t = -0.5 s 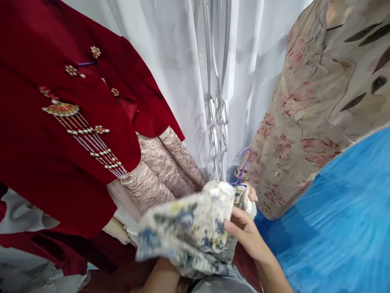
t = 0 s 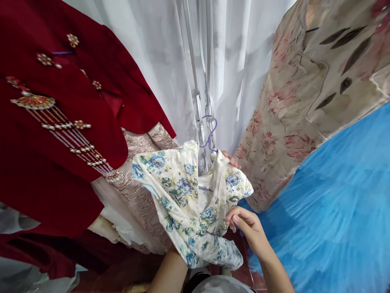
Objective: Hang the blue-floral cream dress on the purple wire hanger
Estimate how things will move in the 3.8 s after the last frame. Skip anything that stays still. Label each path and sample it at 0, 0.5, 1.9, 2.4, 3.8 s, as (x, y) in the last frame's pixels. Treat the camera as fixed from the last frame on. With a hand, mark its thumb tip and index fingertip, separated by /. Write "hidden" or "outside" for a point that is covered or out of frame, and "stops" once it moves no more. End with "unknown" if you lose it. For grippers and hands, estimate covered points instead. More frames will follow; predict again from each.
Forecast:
blue-floral cream dress: (192, 203) (201, 189) (217, 193) (210, 193) (217, 202)
right hand: (232, 216)/(226, 224) (207, 202)/(212, 201) (214, 160)/(214, 167) (215, 159)/(215, 166) (214, 207)/(217, 213)

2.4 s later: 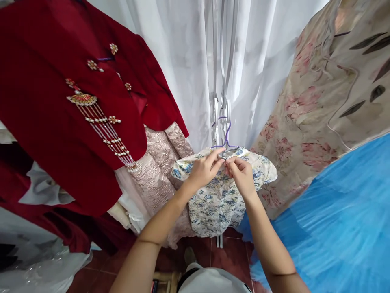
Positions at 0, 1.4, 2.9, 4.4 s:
blue-floral cream dress: (219, 194) (225, 204) (231, 252) (212, 194)
purple wire hanger: (225, 148) (225, 148) (225, 148) (216, 155)
right hand: (226, 161)/(226, 168) (221, 209)/(224, 216) (262, 205)/(267, 213) (238, 181)/(247, 192)

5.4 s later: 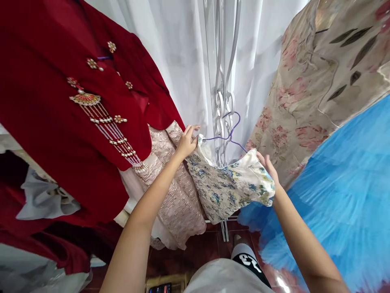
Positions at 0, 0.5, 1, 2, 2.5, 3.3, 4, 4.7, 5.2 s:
blue-floral cream dress: (229, 186) (236, 191) (226, 190) hidden hidden (217, 186) (215, 191) (215, 194) (230, 186)
left hand: (197, 138)/(202, 130) (200, 152)/(201, 154) (201, 152)/(200, 155) unknown
right hand: (266, 156)/(249, 154) (294, 180)/(286, 181) (273, 164)/(285, 149) (224, 249)/(207, 232) (247, 225)/(237, 225) (216, 200)/(220, 205) (219, 193)/(221, 196) (220, 198)/(223, 204) (224, 207)/(230, 215)

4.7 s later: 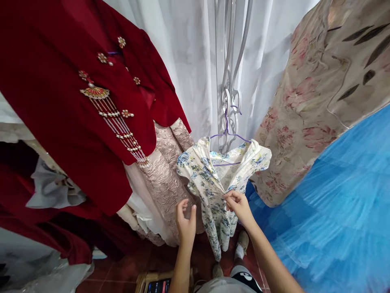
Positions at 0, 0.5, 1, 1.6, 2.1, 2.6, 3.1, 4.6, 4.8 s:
blue-floral cream dress: (218, 191) (233, 183) (227, 179) (226, 183) (228, 184) (225, 182) (228, 185) (233, 187) (235, 196)
left hand: (196, 206)/(192, 201) (228, 203)/(229, 202) (228, 202)/(228, 207) (231, 208)/(230, 210) (232, 210)/(232, 211) (231, 210)/(230, 214) (227, 200)/(227, 201) (191, 182)/(194, 183) (201, 189)/(204, 192)
right hand: (223, 195)/(225, 201) (226, 204)/(232, 212) (225, 179)/(226, 188) (226, 170)/(228, 170) (232, 175)/(232, 171) (234, 163)/(234, 165) (234, 146)/(234, 148) (212, 191)/(213, 185) (210, 201)/(211, 192)

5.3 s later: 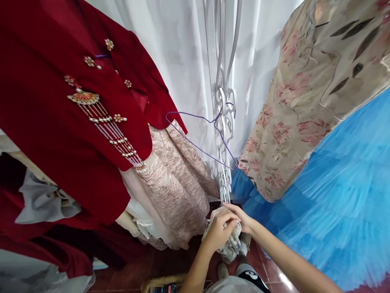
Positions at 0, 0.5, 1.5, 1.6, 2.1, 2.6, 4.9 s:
blue-floral cream dress: (227, 236) (230, 239) (220, 197) (218, 195) (213, 191) (224, 190) (219, 179)
left hand: (237, 220)/(240, 222) (227, 223)/(229, 224) (195, 196)/(196, 202) (191, 191)/(191, 195) (190, 192)/(190, 193) (179, 180)/(185, 176) (178, 148)/(172, 135)
right hand: (221, 205)/(224, 215) (238, 222)/(242, 226) (238, 152)/(238, 149) (232, 150)/(229, 147) (230, 153)/(225, 150) (235, 159)/(236, 160) (256, 164)/(255, 170)

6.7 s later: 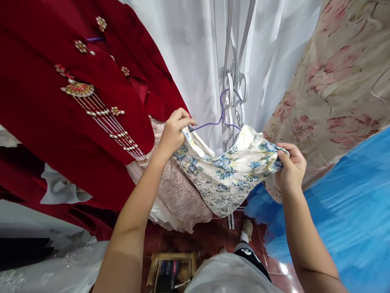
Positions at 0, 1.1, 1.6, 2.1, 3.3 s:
blue-floral cream dress: (229, 173) (198, 219) (211, 194) (218, 179) (229, 181)
purple wire hanger: (221, 132) hidden hidden (238, 144) (238, 144)
right hand: (276, 151)/(277, 148) (186, 272)/(176, 231) (231, 237)/(221, 227) (229, 201)/(229, 196) (234, 185)/(239, 197)

